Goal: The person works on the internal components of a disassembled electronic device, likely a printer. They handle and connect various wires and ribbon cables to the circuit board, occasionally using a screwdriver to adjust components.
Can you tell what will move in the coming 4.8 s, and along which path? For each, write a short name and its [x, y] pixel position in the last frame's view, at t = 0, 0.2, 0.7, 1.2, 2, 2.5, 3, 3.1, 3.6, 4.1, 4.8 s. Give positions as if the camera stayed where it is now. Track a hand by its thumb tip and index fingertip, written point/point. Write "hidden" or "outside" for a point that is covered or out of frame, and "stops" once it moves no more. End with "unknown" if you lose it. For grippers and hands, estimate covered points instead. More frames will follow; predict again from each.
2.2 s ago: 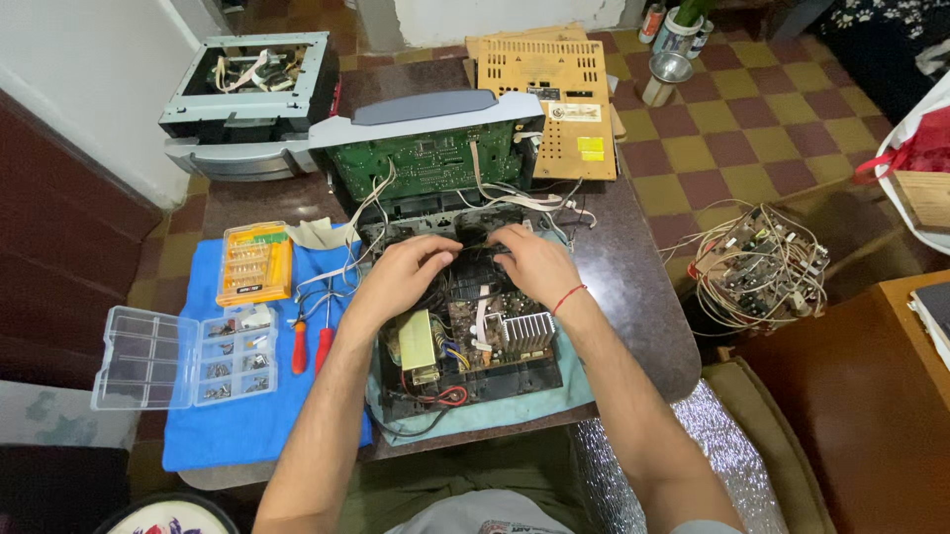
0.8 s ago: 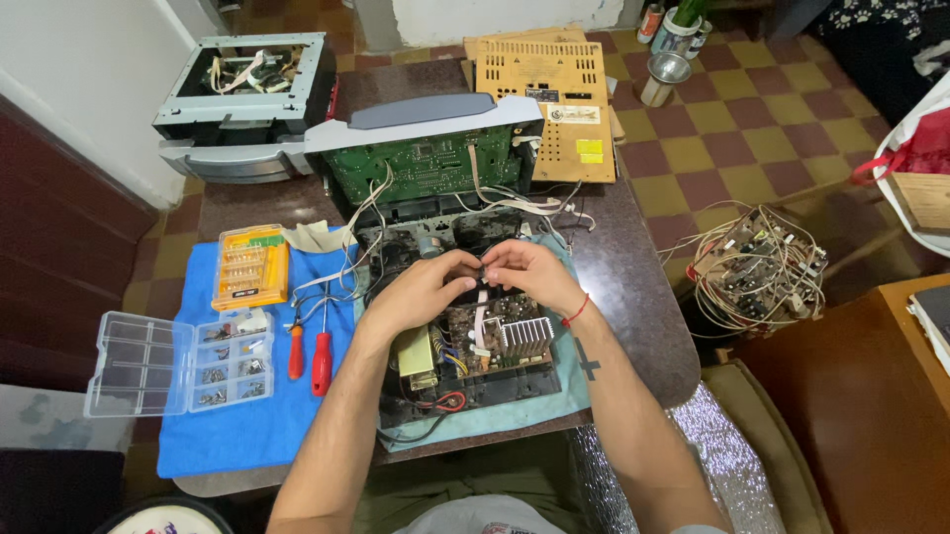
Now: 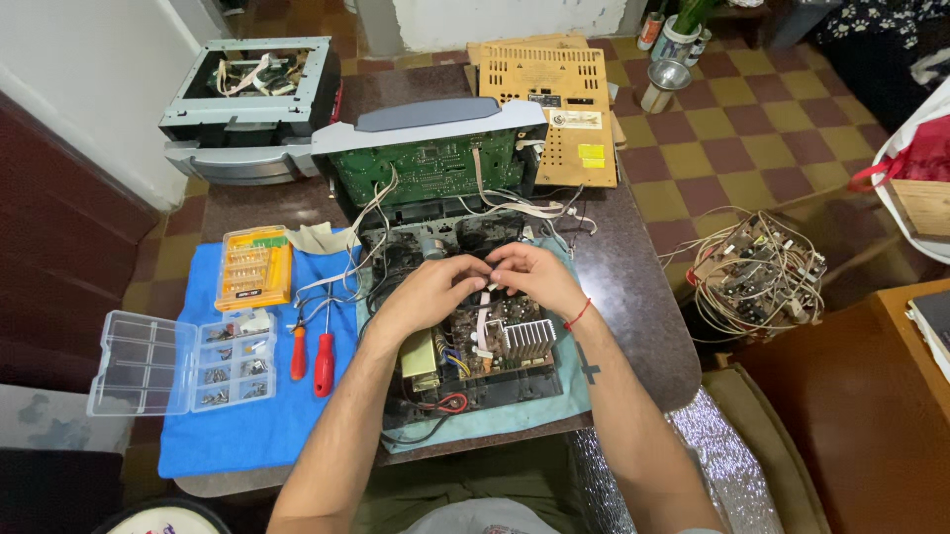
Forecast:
coiled dark power cord: [392, 264] [392, 264] [392, 264] [392, 264] [392, 264] [392, 264] [392, 264] [392, 264] [392, 264] [423, 275] [410, 282]
multicolored wires with white connector: [490, 277] [489, 277] [476, 266] [471, 260] [472, 260] [473, 268] [476, 268] [474, 264] [475, 253] stops
left hand: [482, 281]/[491, 272] [478, 273]/[490, 268] [448, 257]/[462, 243] [431, 251]/[445, 240] [464, 306]/[460, 310] [462, 301]/[456, 301] [457, 296]/[459, 296] [455, 293]/[458, 293] [441, 292]/[446, 294] [426, 270]/[434, 266] [401, 269]/[408, 265]
right hand: [493, 278]/[488, 257] [490, 281]/[488, 258] [495, 272]/[493, 264] [498, 266]/[489, 253] [502, 256]/[497, 249] [494, 279]/[486, 262] [497, 283]/[493, 267] [496, 279]/[490, 265] [508, 255]/[499, 249] [506, 258]/[498, 244] [514, 265]/[494, 245]

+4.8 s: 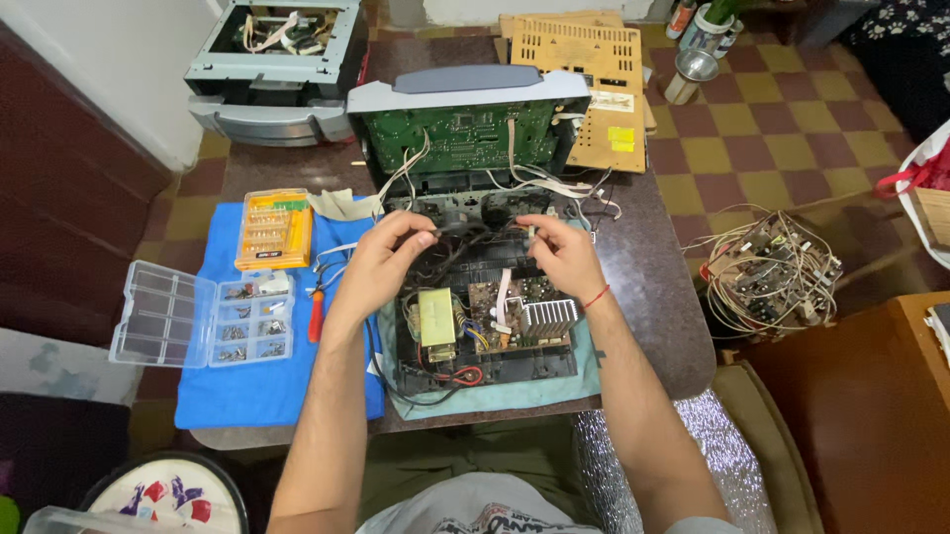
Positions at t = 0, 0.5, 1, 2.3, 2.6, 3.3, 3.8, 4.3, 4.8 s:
coiled dark power cord: [442, 246] [439, 257] [420, 260] [350, 299] [322, 311] [324, 320] [275, 365] [271, 351] [252, 336]
left hand: [429, 235]/[436, 231] [439, 248]/[447, 244] [426, 259]/[431, 233] [363, 275]/[374, 250] [343, 280]/[357, 255] [309, 364]/[282, 278] [315, 362]/[289, 296] [315, 339]/[291, 285] [250, 309]/[266, 289]
right hand: [537, 241]/[519, 220] [482, 247]/[470, 235] [462, 235]/[456, 238] [391, 313]/[388, 242] [381, 308]/[394, 222] [376, 269]/[366, 260] [309, 317]/[299, 315] [307, 320]/[298, 309] [282, 337]/[300, 258]

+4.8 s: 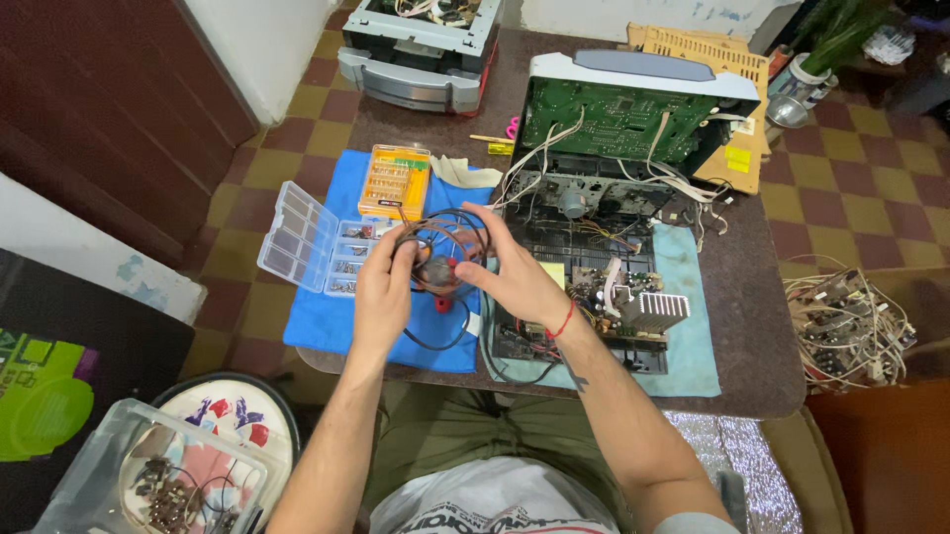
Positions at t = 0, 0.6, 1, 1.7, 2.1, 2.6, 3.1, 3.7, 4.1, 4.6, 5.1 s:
coiled dark power cord: [442, 258] [436, 270] [435, 277] [436, 279] [440, 294] [440, 300] [441, 309] [426, 315] [430, 319] stops
red-handled screwdriver: [444, 295] [444, 295] [444, 295] [444, 295] [444, 295] [444, 295] [444, 295] [444, 295] [444, 287] [447, 274] [447, 274]
left hand: [406, 243]/[418, 229] [400, 267]/[400, 235] [417, 288]/[384, 241] [430, 303]/[401, 268] [438, 288]/[414, 277] [455, 311]/[405, 265] [443, 307]/[426, 286] [421, 309]/[414, 296] [425, 315]/[417, 306] [426, 320]/[418, 313] [432, 324]/[413, 302]
right hand: [448, 269]/[462, 204] [465, 278]/[460, 229] [468, 272]/[461, 240] [466, 274]/[455, 248] [448, 286]/[445, 247] [456, 272]/[436, 260] [438, 283]/[429, 265] [453, 278]/[445, 284] [464, 268]/[446, 268] [435, 249]/[432, 257] [423, 255]/[426, 263]

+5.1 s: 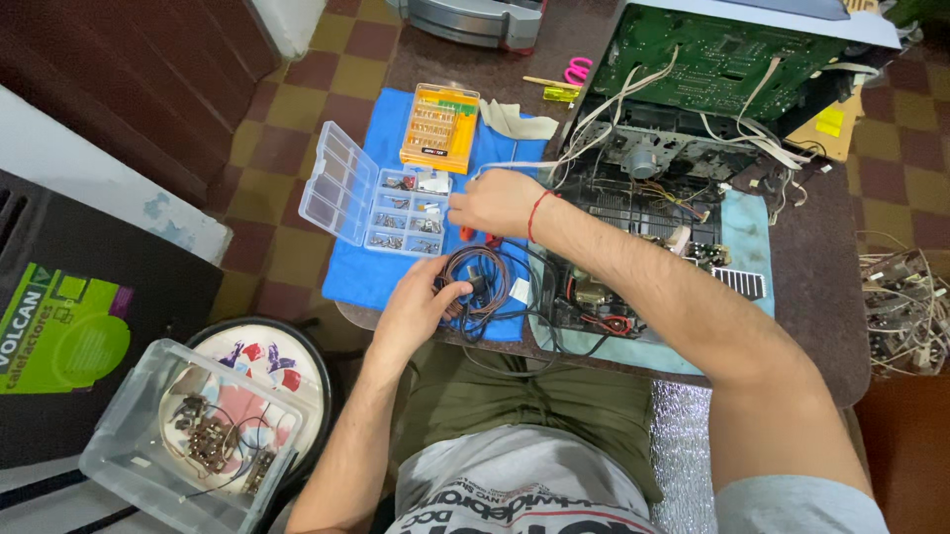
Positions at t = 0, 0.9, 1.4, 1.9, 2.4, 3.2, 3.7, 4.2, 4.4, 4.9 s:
red-handled screwdriver: [491, 236] [500, 197] stops
small orange-handled tool: [466, 230] [471, 212] stops
left hand: [475, 286]/[454, 261] [490, 285]/[473, 245] [501, 261]/[498, 244] [546, 285]/[554, 265] [536, 261]/[547, 262] [578, 313]/[578, 301] [578, 314]/[580, 308] [566, 287]/[576, 282] [564, 286]/[573, 283] [550, 285]/[556, 276]
right hand: [464, 209]/[467, 219] [490, 212]/[485, 208] [526, 241]/[511, 227] [644, 239]/[634, 231] [659, 252]/[653, 247] [670, 248]/[660, 239] stops

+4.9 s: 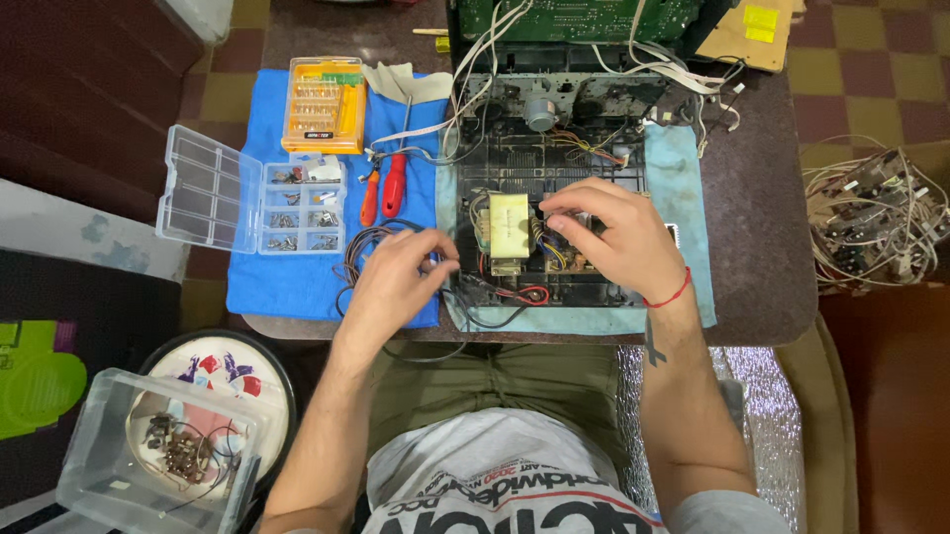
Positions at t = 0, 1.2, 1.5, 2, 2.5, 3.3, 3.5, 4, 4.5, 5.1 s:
left hand: [449, 270]/[452, 260] [489, 268]/[473, 273] [482, 267]/[475, 269] [515, 258]/[513, 237] [556, 266]/[565, 241] [546, 289]/[554, 271] [478, 233]/[480, 228] [441, 189]/[446, 149] [471, 189]/[488, 154] [544, 164]/[559, 158]
right hand: [554, 214]/[542, 204] [555, 214]/[544, 206] [560, 213]/[546, 205] [638, 185]/[626, 182] [606, 223]/[603, 202] [625, 162]/[593, 164] [653, 157]/[606, 173] [688, 130]/[627, 159] [688, 128]/[629, 157] [624, 159]/[619, 147]

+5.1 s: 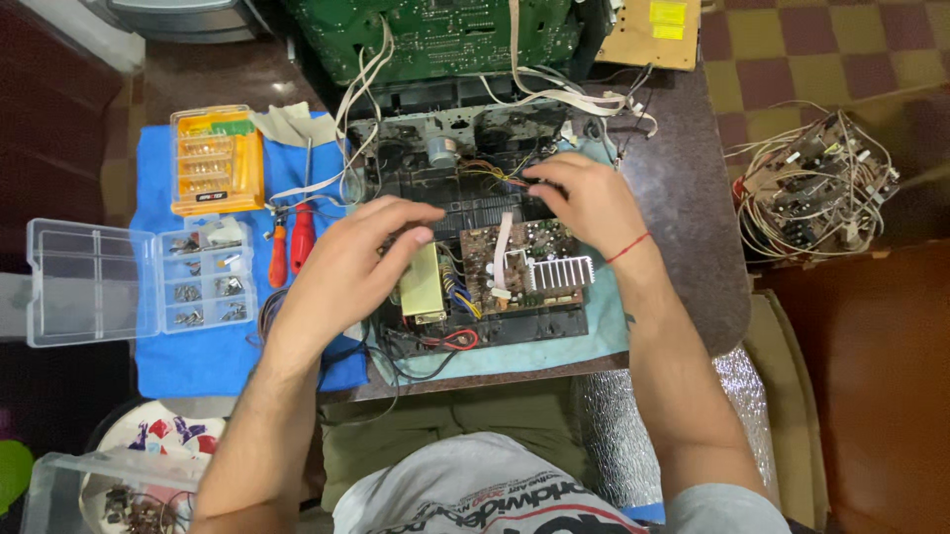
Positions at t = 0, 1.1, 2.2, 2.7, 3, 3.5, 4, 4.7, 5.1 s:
short white ribbon cable: [500, 254] [500, 254] [477, 252] [494, 239] [502, 250] [505, 237] [473, 184] [484, 185] [497, 186]
left hand: [425, 230]/[443, 218] [476, 204]/[488, 202] [497, 227]/[504, 223] [496, 296]/[499, 265] [478, 311]/[496, 278] [506, 279]/[509, 270] [460, 168]/[460, 157] [471, 189]/[474, 182] [489, 203]/[493, 198]
right hand: [535, 188]/[528, 175] [524, 200]/[517, 184] [519, 212]/[511, 197] [534, 191]/[528, 177] [530, 195]/[522, 184] [526, 200]/[516, 187] [523, 214]/[514, 193] [507, 203]/[500, 190] [504, 209]/[500, 207]

